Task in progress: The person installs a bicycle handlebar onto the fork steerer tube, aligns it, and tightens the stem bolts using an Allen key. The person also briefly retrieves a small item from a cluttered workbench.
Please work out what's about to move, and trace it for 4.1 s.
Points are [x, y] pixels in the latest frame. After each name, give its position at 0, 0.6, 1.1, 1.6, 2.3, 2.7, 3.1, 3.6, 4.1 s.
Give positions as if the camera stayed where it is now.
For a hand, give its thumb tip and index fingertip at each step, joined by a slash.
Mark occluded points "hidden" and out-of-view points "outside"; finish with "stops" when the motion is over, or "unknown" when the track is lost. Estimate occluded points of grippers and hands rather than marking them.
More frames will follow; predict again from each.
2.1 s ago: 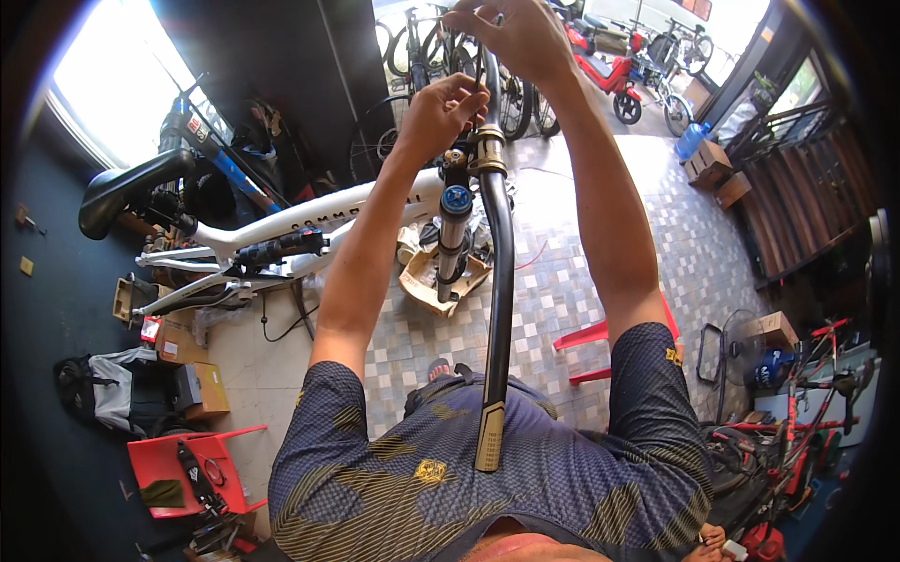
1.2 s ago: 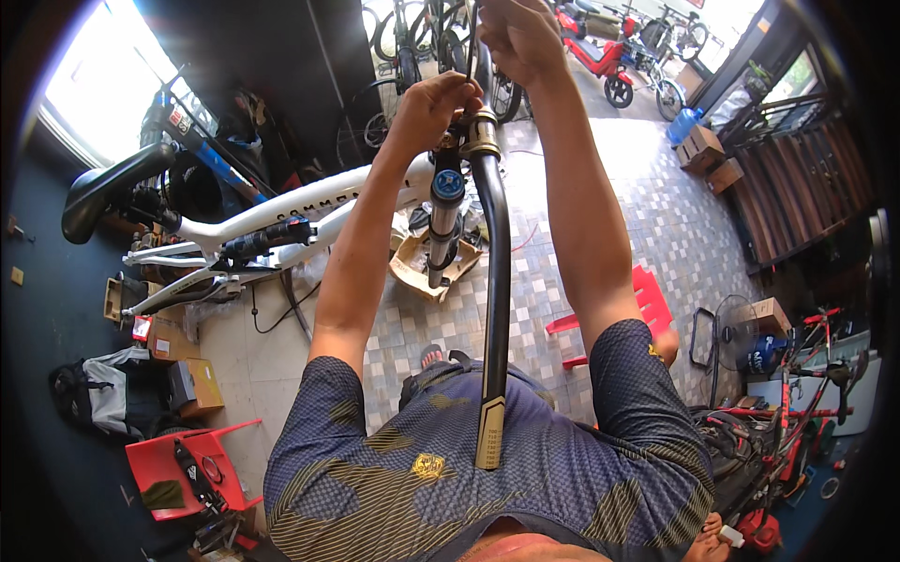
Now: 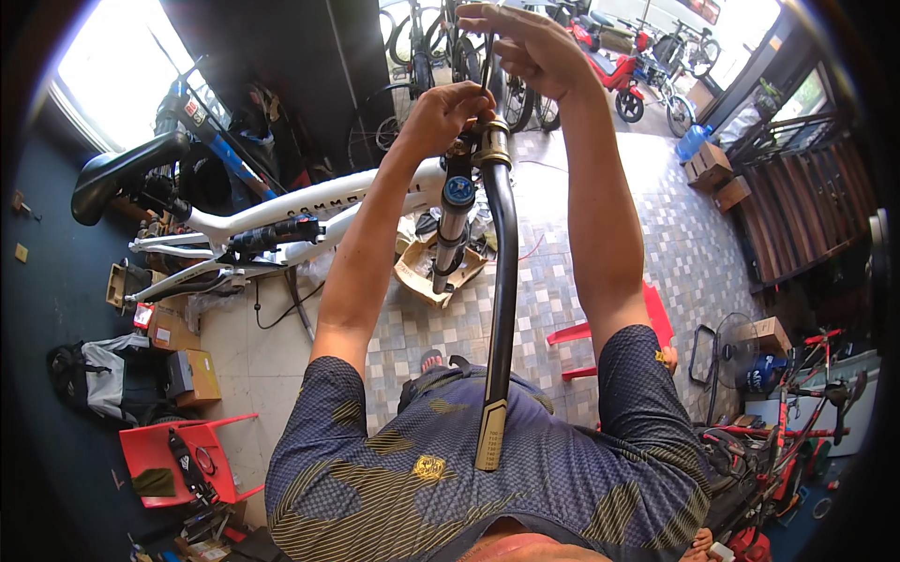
black L-shaped Allen key: [488, 60] [488, 45] [501, 58] [494, 65] [451, 30] [476, 109] [488, 123] [491, 131] [491, 133]
left hand: [484, 101]/[492, 104] [501, 92]/[490, 85] [506, 91]/[494, 86] [492, 88]/[498, 83] [463, 63]/[470, 71] [474, 164]/[474, 144] stops
right hand: [490, 6]/[475, 8] [497, 15]/outside [481, 20]/outside [492, 47]/[482, 38] [497, 65]/[507, 58] [509, 182]/[506, 158] [507, 179]/[498, 161] stops

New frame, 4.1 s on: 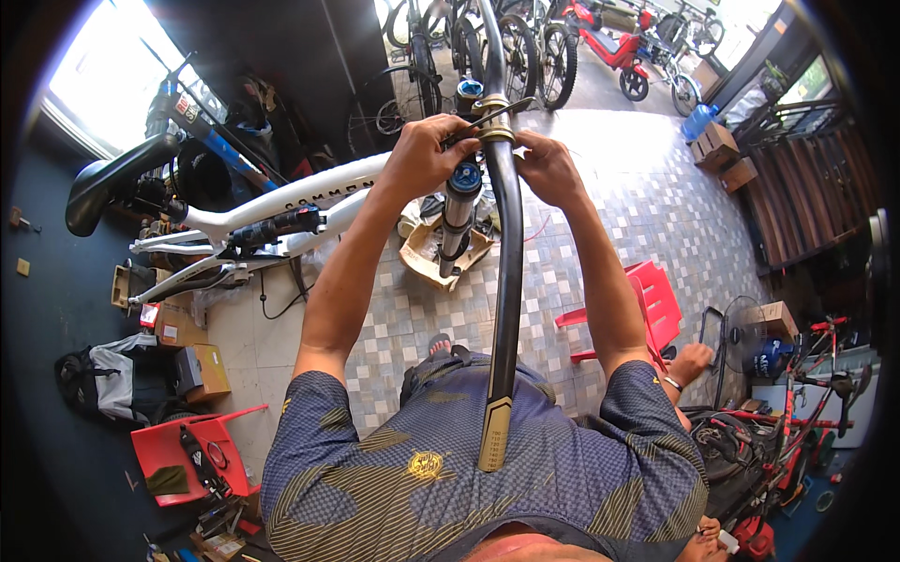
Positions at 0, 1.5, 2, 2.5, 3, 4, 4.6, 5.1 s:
black L-shaped Allen key: [492, 115] [493, 114] [476, 100] [424, 64] [423, 63] [438, 62] [453, 82] [462, 90]
left hand: [476, 146]/[472, 130] [475, 146]/[473, 129] [459, 140]/[464, 123] [428, 103]/[438, 97] [425, 105]/[436, 99] [439, 101]/[449, 95] [460, 123]/[458, 118] [472, 143]/[449, 132]
right hand: [507, 161]/[501, 145] [514, 160]/[508, 143] [521, 168]/[522, 154] [531, 116]/[519, 102] [484, 128]/[480, 114] [482, 123]/[484, 119] [476, 124]/[489, 115] [487, 125]/[497, 120]

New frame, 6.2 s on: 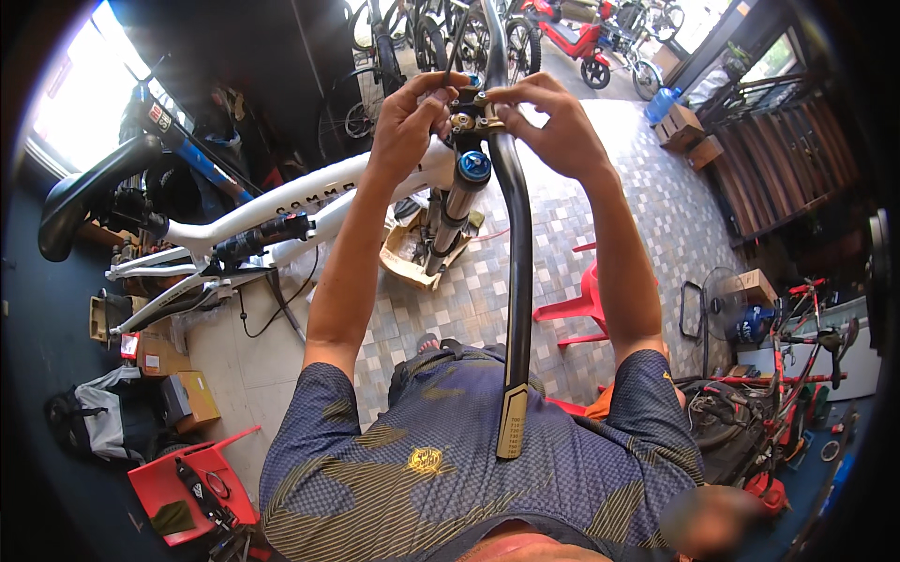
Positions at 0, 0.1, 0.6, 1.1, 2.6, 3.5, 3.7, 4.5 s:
black L-shaped Allen key: [454, 49] [477, 56] [525, 32] [524, 26] [510, 59] [494, 55] [496, 56] [506, 59]
left hand: [451, 96]/[463, 85] [469, 90]/[484, 75] [506, 85]/[512, 76] [501, 79]/[509, 71] [504, 88]/[507, 83] [491, 83]/[503, 86] [495, 97]/[503, 97] [500, 89]/[506, 91]
right hand: [503, 112]/[495, 95] [507, 82]/[498, 65] [514, 43]/[497, 27] [506, 39]/[494, 26] [502, 13]/outside [503, 1]/outside [481, 29]/outside outside

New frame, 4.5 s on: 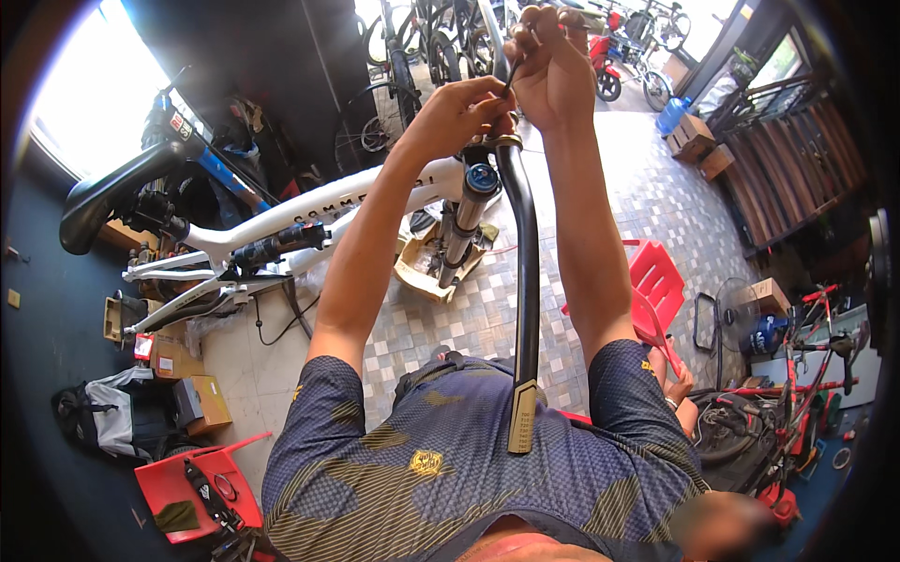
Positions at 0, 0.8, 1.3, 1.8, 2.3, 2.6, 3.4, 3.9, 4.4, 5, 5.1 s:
black L-shaped Allen key: [512, 73] [518, 88] [500, 89] [514, 86] [494, 74] [497, 74] [506, 48] [518, 78] [512, 60] [520, 49] [522, 50]
left hand: [508, 103]/[514, 104] [505, 109]/[514, 114] [498, 107]/[509, 113] [500, 112]/[511, 117] [496, 111]/[508, 113] [500, 91]/[505, 82] [502, 82]/[517, 82] [510, 96]/[518, 97] [517, 110]/[502, 98] [504, 104]/[516, 99] [508, 106]/[519, 97]
right hand: [551, 8]/[551, 13] [534, 3]/[515, 4] [491, 32]/[467, 1] [515, 2]/[481, 3] [488, 22]/[476, 18] [466, 60]/[442, 21] [508, 31]/[494, 8] [520, 11]/outside [503, 41]/[506, 27] [501, 58]/[507, 55] [505, 59]/[500, 54]

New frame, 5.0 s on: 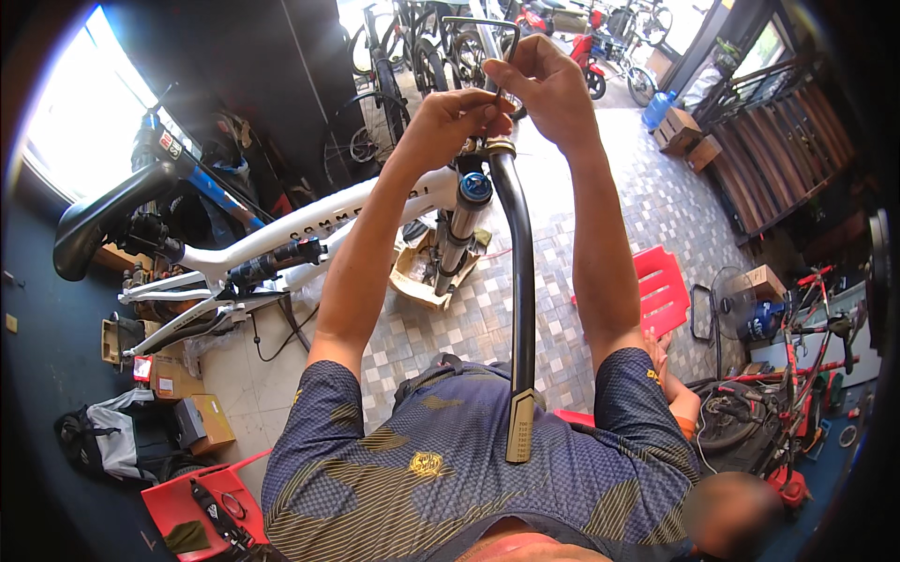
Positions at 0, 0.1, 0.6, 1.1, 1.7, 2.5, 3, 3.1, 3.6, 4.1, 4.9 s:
black L-shaped Allen key: [509, 56] [512, 57] [516, 59] [502, 67] [480, 94] [510, 69] [522, 72] [537, 65] [519, 68] [542, 74] [551, 85]
left hand: [495, 112]/[507, 107] [499, 114]/[510, 105] [503, 115]/[497, 109] [495, 119]/[502, 115] [482, 149]/[483, 132] [481, 161]/[476, 146] [481, 159]/[475, 149] [479, 159]/[472, 148] [473, 165]/[475, 140] [472, 166]/[469, 146] [473, 168]/[473, 149]
right hand: [491, 67]/[497, 63] [496, 68]/[491, 63] [489, 71]/[500, 65] [528, 17]/[482, 30] [485, 93]/[468, 85] [488, 113]/[489, 107] [494, 115]/[493, 110] [498, 107]/[497, 100] [492, 114]/[492, 110] [497, 104]/[497, 102] [503, 109]/[503, 107]

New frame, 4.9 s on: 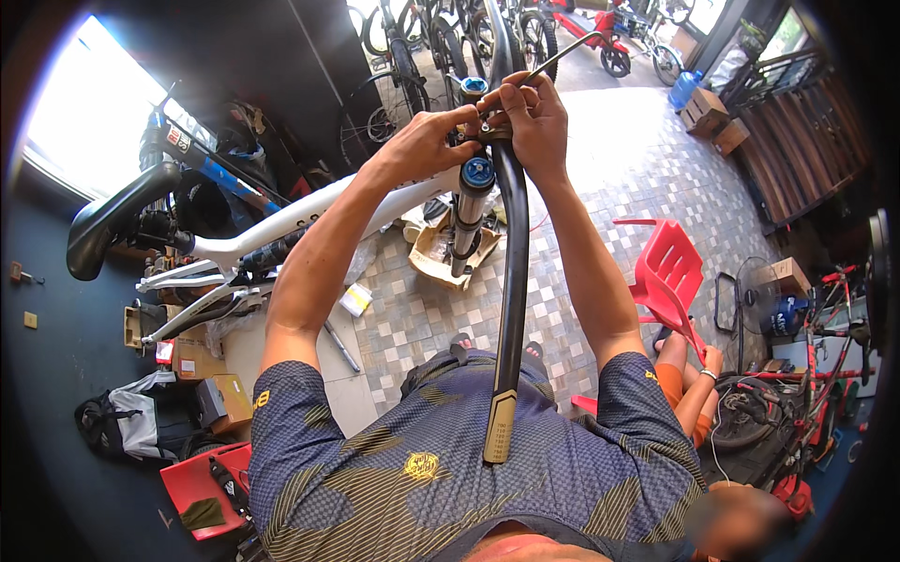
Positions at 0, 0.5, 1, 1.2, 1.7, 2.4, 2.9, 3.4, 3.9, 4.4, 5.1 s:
black L-shaped Allen key: [554, 59] [542, 40] [529, 39] [526, 41] [505, 28] [506, 38] [506, 45] [507, 57] [512, 46] [501, 56] [509, 52]
left hand: [476, 149]/[476, 129] [478, 143]/[465, 125] [478, 142]/[465, 129] [454, 93]/[458, 86] [517, 52]/[518, 44] [526, 67]/[535, 71] [506, 66]/[517, 70] [505, 72]/[518, 80] [505, 77]/[517, 82] [505, 91]/[509, 92] [506, 88]/[515, 82]
right hand: [504, 86]/[504, 84] [500, 81]/[493, 77] [499, 89]/[490, 87] [493, 98]/[490, 93] [497, 96]/[504, 73] outside [498, 15]/[492, 9] outside [526, 11]/outside [496, 31]/[474, 22] [503, 43]/[499, 34]

